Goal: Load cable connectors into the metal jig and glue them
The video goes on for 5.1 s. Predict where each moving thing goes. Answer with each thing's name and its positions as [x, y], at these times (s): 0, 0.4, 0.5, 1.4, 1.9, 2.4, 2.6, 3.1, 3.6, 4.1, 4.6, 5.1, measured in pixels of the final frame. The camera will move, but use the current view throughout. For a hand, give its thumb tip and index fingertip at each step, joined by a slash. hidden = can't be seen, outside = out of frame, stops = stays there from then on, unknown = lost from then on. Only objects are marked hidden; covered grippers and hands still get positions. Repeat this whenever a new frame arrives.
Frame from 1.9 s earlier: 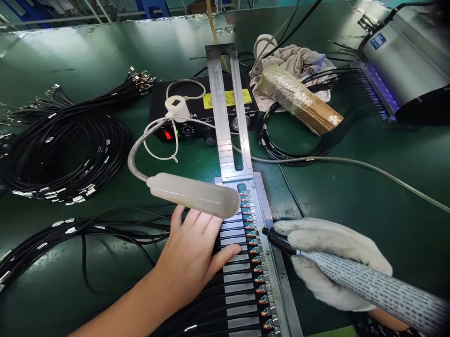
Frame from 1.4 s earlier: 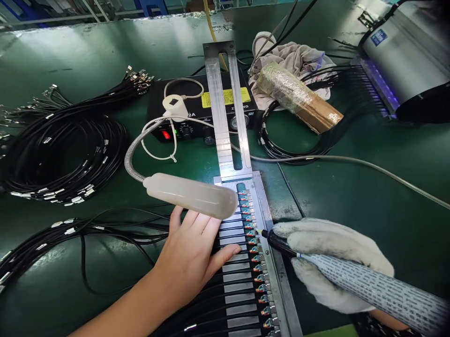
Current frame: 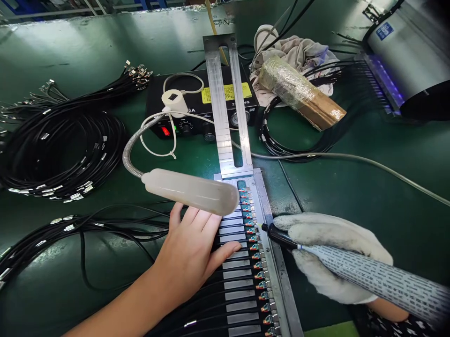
glue dispenser pen with patterned barrel and black tip: [359, 269] [361, 275] [362, 275] [374, 297] [372, 299] [373, 299] [372, 294] [370, 290] [397, 318] [378, 316] [379, 319] [379, 320]
left hand: [237, 240]/[231, 202] [237, 240]/[231, 203] [237, 240]/[231, 202] [261, 325]/[240, 258] [259, 323]/[242, 258] [262, 323]/[242, 256] [260, 323]/[241, 257] [259, 319]/[242, 256] [262, 322]/[242, 256] [264, 329]/[243, 257] stops
right hand: [296, 245]/[291, 234] [296, 252]/[295, 238] [296, 253]/[296, 238] [298, 261]/[297, 248] [299, 267]/[298, 252] [300, 265]/[299, 252] [301, 260]/[297, 250] [298, 262]/[297, 246] [321, 272]/[323, 260] [303, 279]/[300, 262] [303, 285]/[302, 266] [307, 284]/[302, 265]

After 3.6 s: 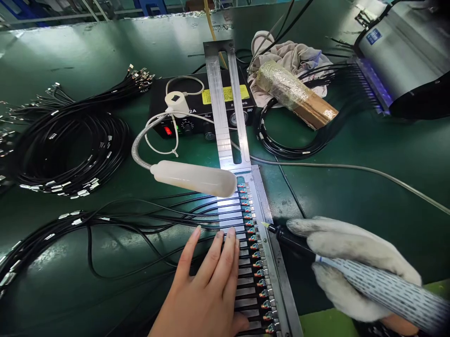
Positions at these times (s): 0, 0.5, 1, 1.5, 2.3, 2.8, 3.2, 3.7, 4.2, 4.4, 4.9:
glue dispenser pen with patterned barrel and black tip: [373, 284] [359, 287] [361, 290] [361, 291] [359, 281] [368, 313] [366, 309] [366, 311] [362, 298] [369, 305] [372, 326]
left hand: [260, 304]/[241, 247] [262, 310]/[242, 248] [263, 309]/[241, 246] [261, 309]/[242, 247] [261, 309]/[241, 247] [267, 312]/[243, 245] [267, 313]/[242, 245] [266, 313]/[241, 246] [265, 315]/[241, 246] stops
right hand: [312, 253]/[311, 239] [296, 262]/[293, 244] [297, 268]/[295, 249] [300, 267]/[295, 248] [295, 256]/[294, 240] [302, 280]/[299, 264] [301, 278]/[297, 261] [304, 278]/[297, 263] [302, 268]/[296, 257] [306, 273]/[305, 258] [306, 288]/[301, 272]

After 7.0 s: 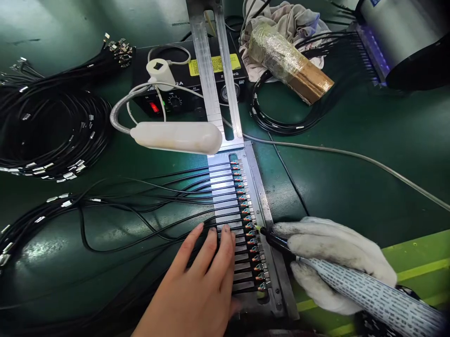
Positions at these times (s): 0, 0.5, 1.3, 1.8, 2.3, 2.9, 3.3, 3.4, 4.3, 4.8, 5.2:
glue dispenser pen with patterned barrel and black tip: [357, 286] [359, 291] [363, 306] [365, 309] [364, 308] [362, 300] [370, 331] [368, 328] [369, 329] [366, 323] outside
left hand: [252, 297]/[236, 245] [259, 296]/[237, 243] [254, 295]/[237, 244] [256, 293]/[237, 243] [254, 292]/[237, 244] [252, 288]/[238, 244] [252, 311]/[240, 256] [255, 311]/[241, 257] [257, 315]/[241, 258] [252, 306]/[240, 255] [251, 304]/[241, 256]
right hand: [295, 259]/[291, 244] [297, 263]/[293, 253] [296, 277]/[296, 264] [300, 276]/[296, 265] [301, 278]/[299, 266] [300, 273]/[298, 256] [305, 291]/[300, 281] [303, 287]/[298, 277] [305, 295]/[301, 281] [302, 289]/[298, 277] [310, 299]/[309, 285]

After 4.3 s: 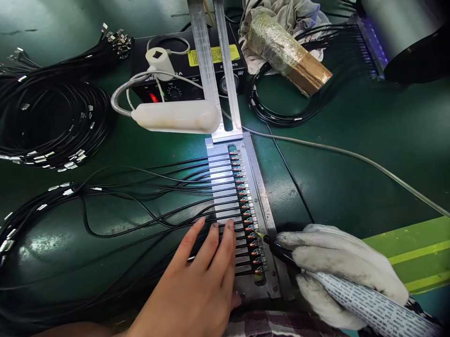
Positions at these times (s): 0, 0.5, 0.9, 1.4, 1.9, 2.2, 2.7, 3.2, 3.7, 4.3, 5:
glue dispenser pen with patterned barrel and black tip: [359, 299] [356, 294] [370, 307] [356, 322] [356, 329] [356, 328] [354, 317] outside outside outside outside
left hand: [254, 293]/[240, 243] [249, 286]/[238, 241] [248, 285]/[239, 242] [250, 284]/[239, 240] [250, 284]/[239, 241] [251, 283]/[240, 240] [249, 285]/[238, 241] [248, 293]/[239, 246] [254, 302]/[239, 256] [257, 311]/[241, 257] [256, 315]/[240, 260]
right hand: [300, 273]/[296, 260] [297, 268]/[293, 257] [305, 277]/[303, 263] [302, 280]/[295, 277] [303, 283]/[295, 285] [300, 277]/[294, 283] [300, 281]/[294, 276] [316, 291]/[307, 296] [309, 286]/[300, 291] [313, 294]/[303, 298] [320, 302]/[310, 308]

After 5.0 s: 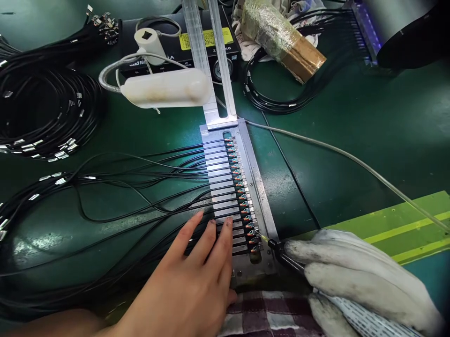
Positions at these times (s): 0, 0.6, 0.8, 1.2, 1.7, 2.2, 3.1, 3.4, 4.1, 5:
glue dispenser pen with patterned barrel and black tip: [366, 319] [357, 313] [357, 316] [359, 323] [359, 322] [356, 313] outside [364, 335] outside [365, 336]
left hand: [251, 286]/[236, 241] [252, 289]/[235, 252] [252, 294]/[235, 253] unknown
right hand: [310, 269]/[301, 274] [302, 270]/[293, 271] [302, 272]/[293, 273] [307, 274]/[298, 278] [305, 272]/[296, 275] [301, 274]/[294, 270] [308, 292]/[299, 283] [305, 291]/[299, 281] [310, 292]/[301, 289] [305, 287]/[298, 282]

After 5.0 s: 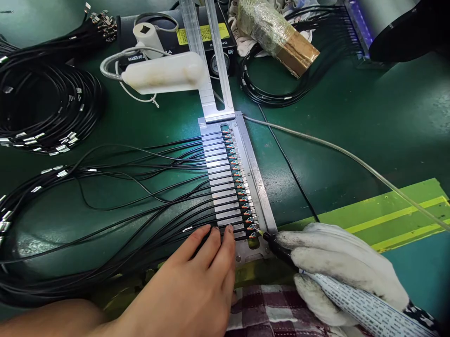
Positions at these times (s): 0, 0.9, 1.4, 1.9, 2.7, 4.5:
glue dispenser pen with patterned barrel and black tip: [354, 302] [360, 315] [362, 319] [363, 321] [362, 315] outside
left hand: [238, 276]/[236, 250] [241, 284]/[241, 250] [243, 286]/[241, 254] [249, 291]/[241, 251] [240, 282]/[241, 251] [264, 209]/[240, 198]
right hand: [300, 265]/[293, 259] [307, 271]/[298, 269] [308, 273]/[299, 273] [305, 284]/[300, 275] [302, 277]/[296, 268] outside

